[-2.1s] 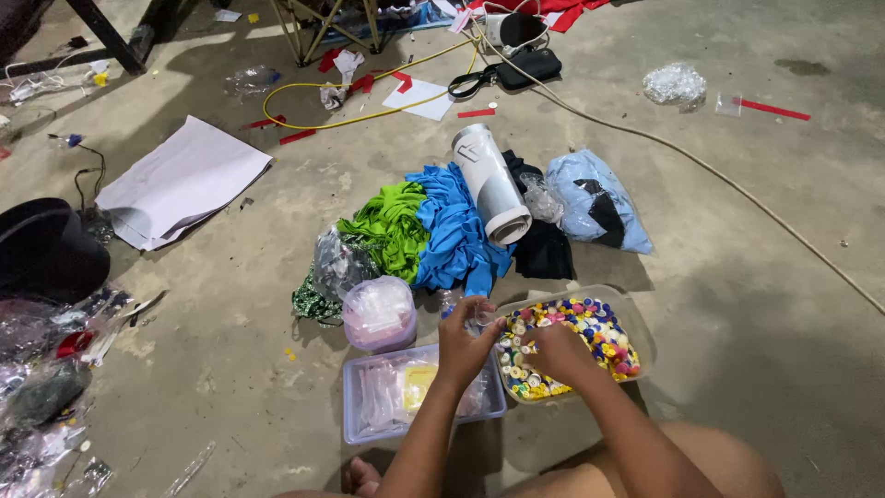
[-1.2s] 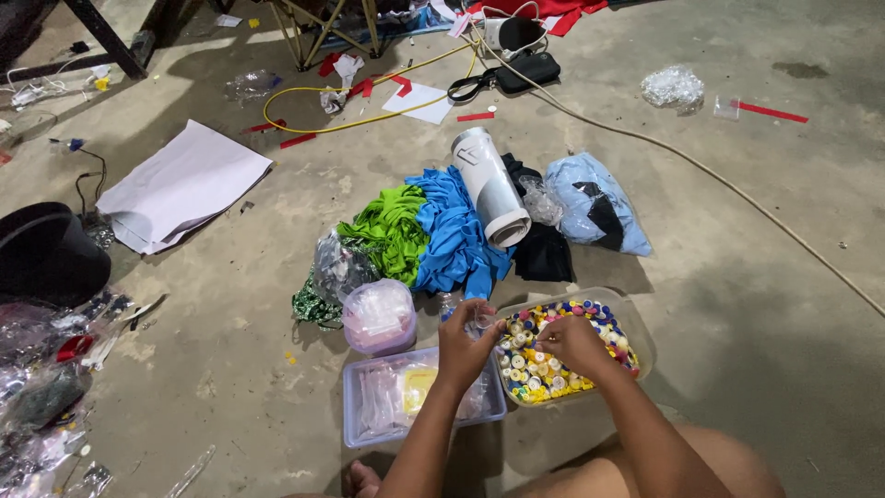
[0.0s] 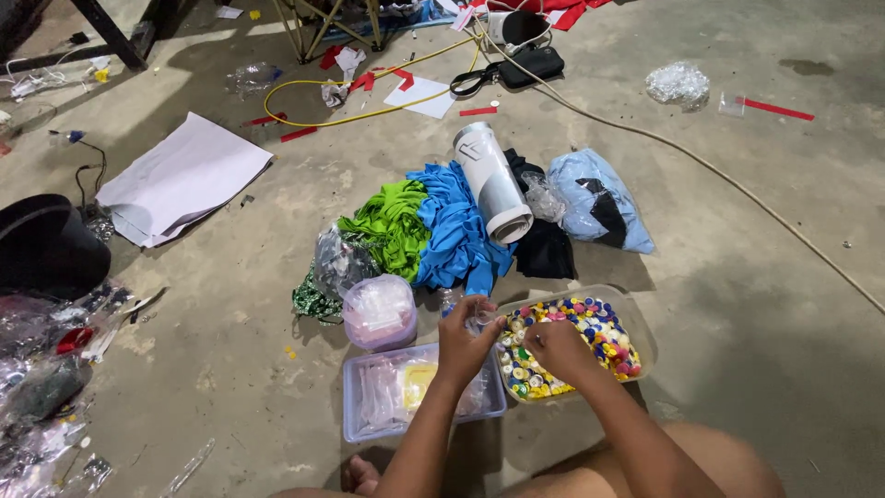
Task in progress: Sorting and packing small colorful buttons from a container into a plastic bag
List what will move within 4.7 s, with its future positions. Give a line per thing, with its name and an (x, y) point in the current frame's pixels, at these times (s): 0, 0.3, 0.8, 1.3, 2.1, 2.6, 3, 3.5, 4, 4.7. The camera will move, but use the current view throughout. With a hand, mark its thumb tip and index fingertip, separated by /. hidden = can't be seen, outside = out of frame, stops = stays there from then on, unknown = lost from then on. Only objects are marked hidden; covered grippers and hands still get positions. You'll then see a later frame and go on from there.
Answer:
small clear zip bag with blue buttons: (480, 321) (480, 319) (483, 320) (501, 325) (521, 338) (487, 322) (474, 313) stops
left hand: (502, 319)/(489, 300) (506, 322)/(488, 298) (508, 325)/(490, 299) (523, 334)/(505, 305) (546, 342)/(533, 332) (512, 321)/(500, 303) (500, 313)/(481, 287) (500, 312)/(482, 288) stops
right hand: (528, 344)/(525, 342) (517, 355)/(518, 351) (529, 320)/(531, 318) (539, 318)/(517, 303) (542, 340)/(521, 327) (547, 307)/(543, 311) (542, 342)/(540, 339) (577, 343)/(568, 346) (556, 355)/(550, 349) (551, 338)/(548, 324)

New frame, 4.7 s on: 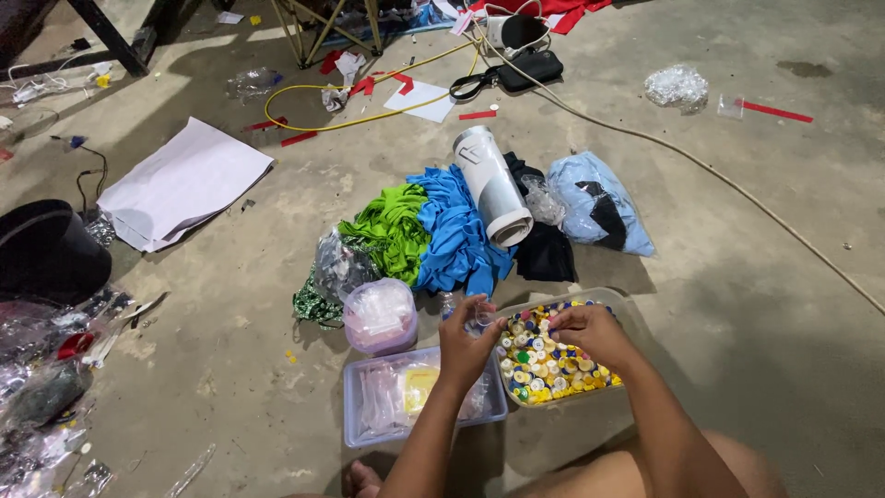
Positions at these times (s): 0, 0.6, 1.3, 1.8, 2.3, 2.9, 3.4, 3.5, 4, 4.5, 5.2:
small clear zip bag with blue buttons: (480, 321) (505, 330) (487, 324) (486, 325) (485, 323) (487, 322) (486, 322) (485, 322) (486, 323) (486, 323) (493, 325)
left hand: (504, 320)/(487, 296) (525, 342)/(512, 310) (512, 327)/(498, 303) (511, 324)/(495, 300) (511, 324)/(495, 302) (511, 323)/(498, 303) (509, 323)/(496, 301) (509, 323)/(496, 302) (509, 324)/(497, 301) (509, 323)/(496, 303) (519, 330)/(502, 305)
right hand: (553, 342)/(549, 327) (524, 321)/(526, 314) (556, 355)/(559, 346) (561, 346)/(557, 344) (577, 307)/(578, 309) (554, 336)/(552, 327) (567, 325)/(566, 321) (557, 327)/(560, 323) (565, 311)/(558, 318) (541, 325)/(543, 324) (529, 309)/(530, 305)

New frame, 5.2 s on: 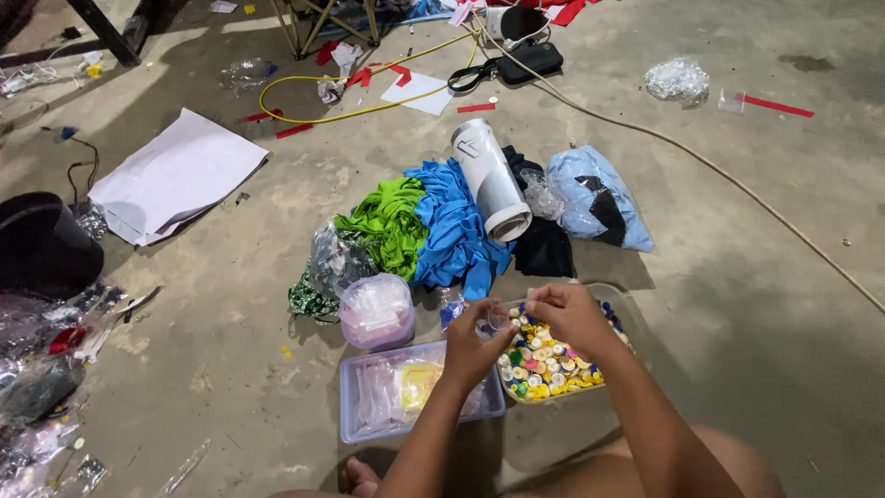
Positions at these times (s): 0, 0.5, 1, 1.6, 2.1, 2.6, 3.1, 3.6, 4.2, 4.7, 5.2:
small clear zip bag with blue buttons: (491, 322) (516, 335) (516, 336) (490, 319) (484, 318) (487, 313) (499, 321) (508, 323) (499, 316) (484, 312) (479, 312)
left hand: (517, 327)/(501, 302) (544, 346)/(530, 321) (547, 343)/(532, 323) (517, 322)/(498, 296) (508, 320)/(492, 298) (513, 316)/(496, 293) (524, 330)/(507, 299) (529, 351)/(522, 329) (499, 309)/(506, 313) (479, 301)/(494, 288) (465, 290)/(488, 288)
right hand: (527, 306)/(529, 302) (547, 268)/(529, 283) (555, 282)/(524, 296) (560, 311)/(558, 310) (523, 348)/(525, 343) (530, 314)/(525, 311) (512, 329)/(506, 318) (532, 308)/(528, 308) (543, 321)/(536, 313) (530, 323)/(532, 322) (566, 302)/(562, 286)

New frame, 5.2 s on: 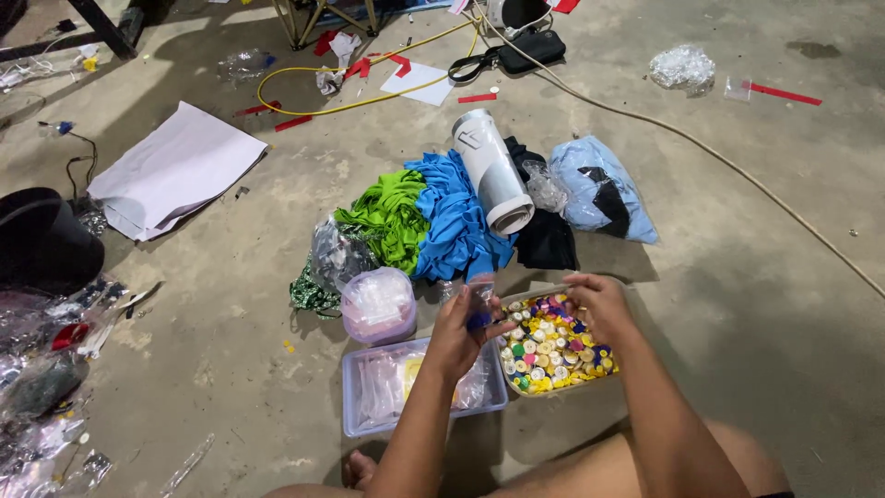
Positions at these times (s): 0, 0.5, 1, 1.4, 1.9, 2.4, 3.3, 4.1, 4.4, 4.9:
small clear zip bag with blue buttons: (480, 306) (479, 303) (479, 307) (488, 311) (505, 315) (511, 323) (519, 331) (521, 332) (522, 331) (510, 327)
left hand: (465, 284)/(489, 282) (468, 287)/(484, 276) (471, 291)/(484, 279) (484, 295)/(495, 287) (522, 329)/(508, 287) (530, 338)/(523, 304) (543, 342)/(527, 308) (546, 341)/(528, 309) (549, 340)/(530, 308) (540, 333)/(517, 301)
right hand: (568, 294)/(564, 279) (561, 309)/(558, 305) (561, 312)/(560, 311) (558, 284)/(557, 295) (530, 301)/(532, 305) (527, 314)/(523, 315) (556, 318)/(535, 305) (553, 328)/(531, 312) (552, 325)/(533, 294) (567, 315)/(554, 298)

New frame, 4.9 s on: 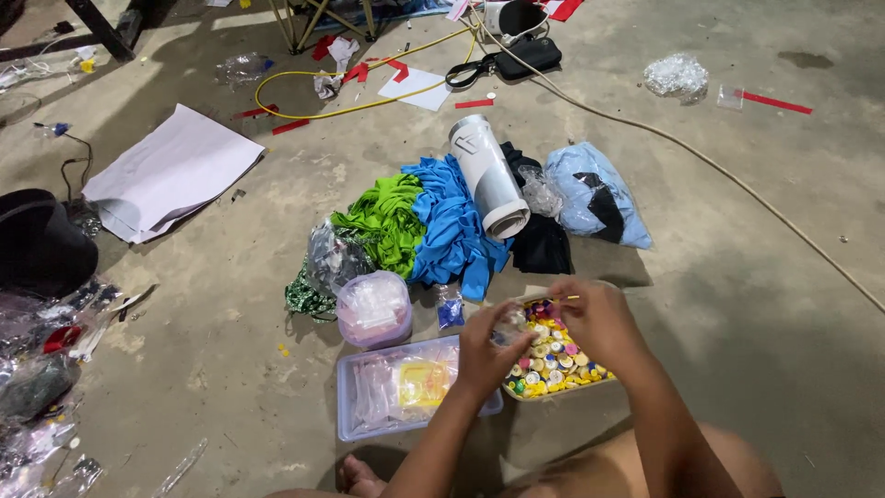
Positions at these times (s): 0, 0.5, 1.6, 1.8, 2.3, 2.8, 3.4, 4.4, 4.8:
small clear zip bag with blue buttons: (507, 329) (471, 310) (489, 324) (497, 326) (508, 328) (513, 325) (494, 324) stops
left hand: (537, 336)/(514, 304) (499, 307)/(474, 276) (515, 326)/(490, 291) (523, 333)/(501, 295) (531, 339)/(510, 301) (526, 331)/(509, 306) (511, 326)/(489, 304) (512, 321)/(495, 302) (510, 319)/(493, 303)
right hand: (563, 318)/(551, 301) (562, 324)/(557, 326) (545, 337)/(544, 338) (554, 319)/(553, 318) (533, 313)/(532, 316) (536, 322)/(530, 317) (565, 301)/(574, 294) (567, 306)/(557, 300) (589, 309)/(568, 302)

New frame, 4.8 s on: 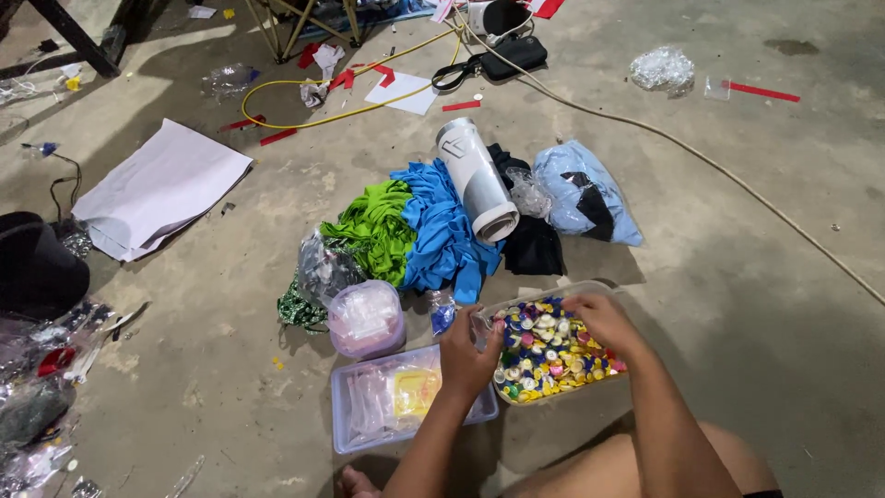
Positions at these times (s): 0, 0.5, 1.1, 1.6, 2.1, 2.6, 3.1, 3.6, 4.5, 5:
small clear zip bag with blue buttons: (483, 326) (483, 327) (484, 328) (484, 327) (484, 328) (484, 326) (484, 327) (484, 328) (488, 330) (513, 338)
left hand: (501, 325)/(483, 309) (501, 328)/(485, 309) (506, 330)/(489, 304) (502, 329)/(477, 288) (500, 327)/(479, 293) (501, 327)/(483, 294) (501, 327)/(483, 294) (501, 328)/(483, 294) (508, 335)/(488, 295) (528, 351)/(515, 310)
right hand: (580, 310)/(560, 304) (563, 332)/(538, 329) (525, 336)/(523, 322) (537, 323)/(535, 320) (554, 326)/(551, 320) (541, 332)/(537, 330) (544, 325)/(536, 322) (544, 313)/(540, 315) (542, 309)/(538, 308) (538, 318)/(518, 309)

